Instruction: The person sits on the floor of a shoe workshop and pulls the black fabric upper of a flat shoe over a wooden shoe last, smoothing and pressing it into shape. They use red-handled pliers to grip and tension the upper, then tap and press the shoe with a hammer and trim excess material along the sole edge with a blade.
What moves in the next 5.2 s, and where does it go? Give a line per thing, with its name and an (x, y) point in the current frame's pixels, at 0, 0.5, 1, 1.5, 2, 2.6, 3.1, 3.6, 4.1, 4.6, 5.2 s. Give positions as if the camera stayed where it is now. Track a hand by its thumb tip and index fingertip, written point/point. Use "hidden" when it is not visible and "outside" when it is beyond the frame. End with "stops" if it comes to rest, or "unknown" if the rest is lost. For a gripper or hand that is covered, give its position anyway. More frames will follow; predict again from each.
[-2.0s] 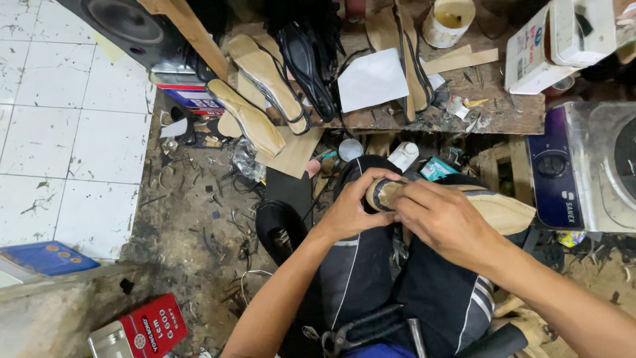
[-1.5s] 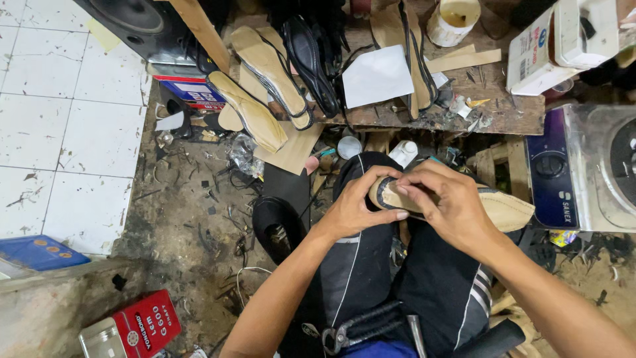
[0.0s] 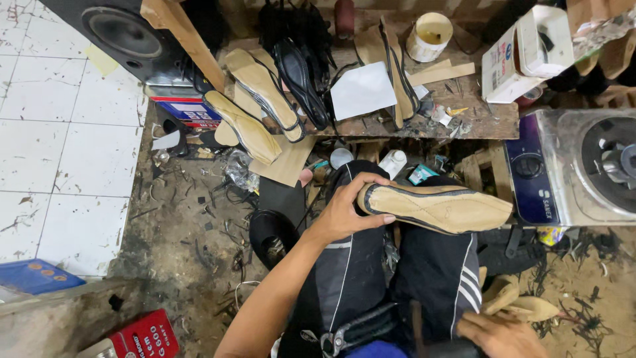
wooden shoe last: (437, 209) (427, 209) (424, 206) (444, 210) (428, 256) (382, 236) (326, 206) (322, 211) (385, 269) (396, 305) (383, 306)
black-handled hammer: (449, 350) (463, 231) (453, 220) hidden hidden hidden hidden hidden (436, 357) stops
red-handled scissors: hidden hidden hidden hidden outside outside (523, 63) (486, 176) (451, 282) (462, 305) (468, 303)
left hand: (391, 220)/(385, 183) (394, 220)/(389, 183) (393, 220)/(389, 184) (415, 217)/(451, 192) (461, 277)/(463, 201) (383, 217)/(384, 173) (298, 169)/(323, 166) (292, 175)/(302, 168) (393, 233)/(387, 207) (410, 279)/(412, 255) (410, 291)/(407, 272)
right hand: (467, 339)/(457, 323) (438, 242)/(445, 234) (424, 234)/(428, 215) (475, 317)/(486, 300) (409, 309)/(461, 286) (407, 290)/(420, 244) unknown

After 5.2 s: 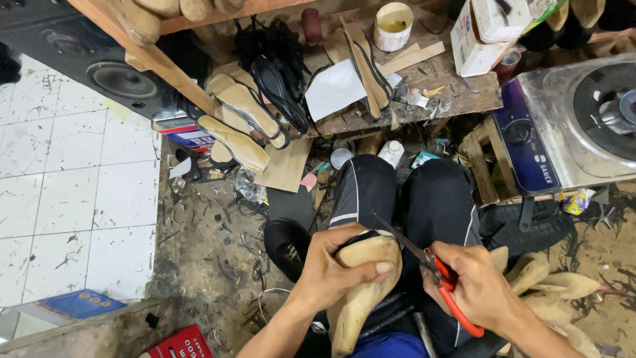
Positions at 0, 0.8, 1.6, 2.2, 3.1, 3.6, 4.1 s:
wooden shoe last: (362, 286) (363, 251) (302, 183) (292, 190) (293, 179) (285, 183) (280, 187)
red-handled scissors: (435, 271) (466, 278) (426, 252) (417, 261) (399, 236) (471, 60) hidden
left hand: (385, 269)/(383, 251) (308, 203)/(308, 183) (360, 222)/(345, 200) (363, 229)/(344, 203) (356, 222)/(340, 196) (339, 211)/(316, 191) (317, 195)/(302, 181)
right hand: (425, 274)/(438, 270) (440, 278)/(434, 272) (416, 261)/(404, 250) (395, 258)/(411, 255) (391, 242)/(393, 229) (467, 77)/(489, 75) outside

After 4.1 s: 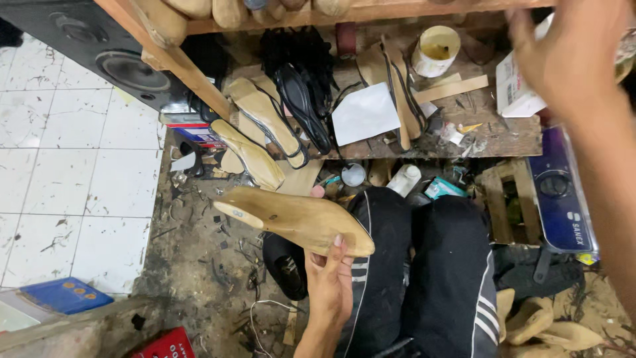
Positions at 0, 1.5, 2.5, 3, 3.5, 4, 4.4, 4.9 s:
wooden shoe last: (296, 221) (438, 249) stops
black fabric shoe upper: hidden hidden (311, 275) (431, 226) (393, 336) (629, 243) outside outside
stack of black shoe uppers: (285, 265) (285, 258) (343, 260) outside outside stops
left hand: (337, 238)/(320, 214) (313, 273)/(292, 268) (297, 346)/(281, 340) (340, 296)/(345, 279) outside (525, 234)/(518, 215) outside outside
right hand: (523, 29)/(524, 26) (560, 276)/(559, 264) outside outside outside/(564, 342) (533, 329)/(549, 317) (518, 327)/(524, 313) (549, 328)/(550, 312)

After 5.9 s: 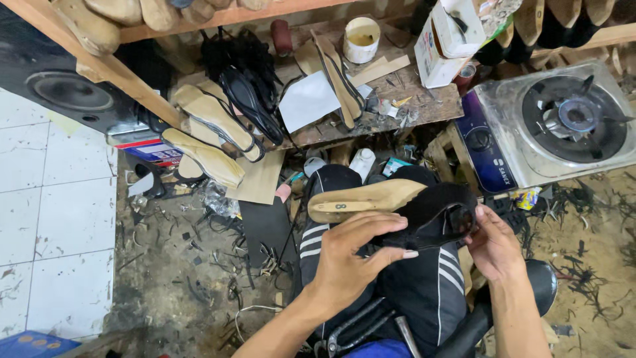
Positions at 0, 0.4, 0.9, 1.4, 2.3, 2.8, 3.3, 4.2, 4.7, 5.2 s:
wooden shoe last: (366, 200) (366, 200) (374, 210) (376, 213) (413, 227) (418, 228) (394, 228) (373, 165) (349, 155) (359, 162)
black fabric shoe upper: (429, 217) (428, 192) (408, 205) (410, 208) (406, 211) (407, 210) (400, 212) (400, 149) (374, 140) (386, 150)
metal lasting pincers: (354, 328) (354, 328) (354, 328) (354, 328) (354, 328) (354, 328) (354, 328) (350, 309) (349, 302) (393, 279)
left hand: (407, 257)/(402, 223) (326, 220)/(328, 191) (309, 225)/(307, 202) (309, 227)/(311, 207) (358, 242)/(356, 214) (359, 250)/(357, 216) (337, 247)/(336, 217) (377, 143)/(369, 102) (343, 122)/(329, 86) (359, 134)/(347, 96)
right hand: (480, 212)/(472, 207) (513, 211)/(503, 209) (459, 211)/(460, 207) (452, 208)/(458, 214) (482, 222)/(480, 224) (487, 220)/(486, 221) (475, 220)/(476, 221) (360, 299)/(353, 300) (349, 288)/(346, 281) unknown

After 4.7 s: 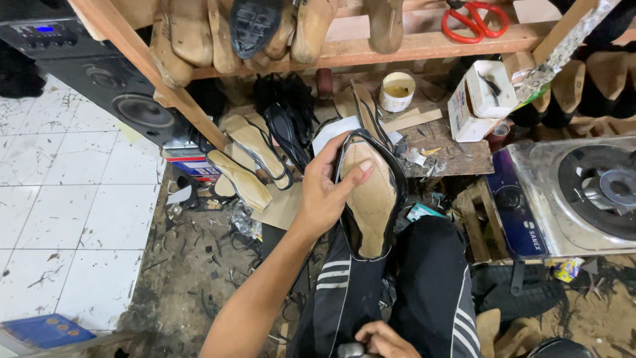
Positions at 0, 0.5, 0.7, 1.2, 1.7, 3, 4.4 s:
wooden shoe last: (371, 199) (379, 208) (391, 224) (425, 267) (405, 246) (408, 236) (401, 310)
black fabric shoe upper: (396, 189) (406, 200) (416, 214) (436, 248) (416, 228) (405, 215) (421, 314)
metal lasting pincers: (356, 350) (402, 334) (437, 322) (467, 286) (440, 251) (426, 229) (455, 292)
left hand: (368, 169)/(359, 135) (381, 182)/(374, 146) (397, 212)/(394, 174) (430, 270)/(443, 237) (415, 244)/(429, 207) (410, 226)/(419, 196) (407, 251)/(408, 211)

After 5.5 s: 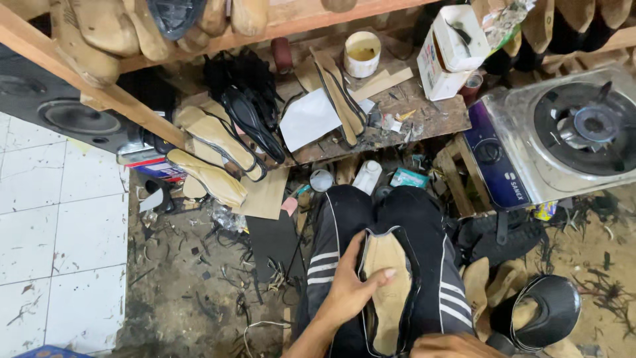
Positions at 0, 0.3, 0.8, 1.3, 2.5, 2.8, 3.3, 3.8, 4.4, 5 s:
wooden shoe last: (387, 290) (388, 270) (369, 221) (359, 224) outside (409, 355) (398, 238) (397, 214) (385, 218) (392, 215)
black fabric shoe upper: (409, 283) (412, 264) (357, 204) (348, 208) (397, 319) (408, 316) (407, 251) (403, 198) (406, 205) (414, 203)
metal lasting pincers: hidden hidden outside outside hidden hidden (393, 357) (434, 286) (426, 242) (429, 235)
left hand: (389, 266)/(370, 227) (366, 254)/(363, 205) (352, 212)/(351, 190) (344, 219)/(348, 200) (361, 308)/(356, 316) (371, 306)/(391, 304) (381, 274)/(375, 270) (406, 218)/(402, 184) (396, 225)/(402, 197) (405, 220)/(412, 190)
right hand: (430, 342)/(420, 335) (461, 291)/(439, 271) (451, 288)/(439, 237) (433, 270)/(425, 241) (437, 315)/(442, 312) (444, 312)/(440, 305) (412, 341)/(405, 319) (430, 307)/(423, 289) (421, 259)/(414, 248) (418, 249)/(431, 240)

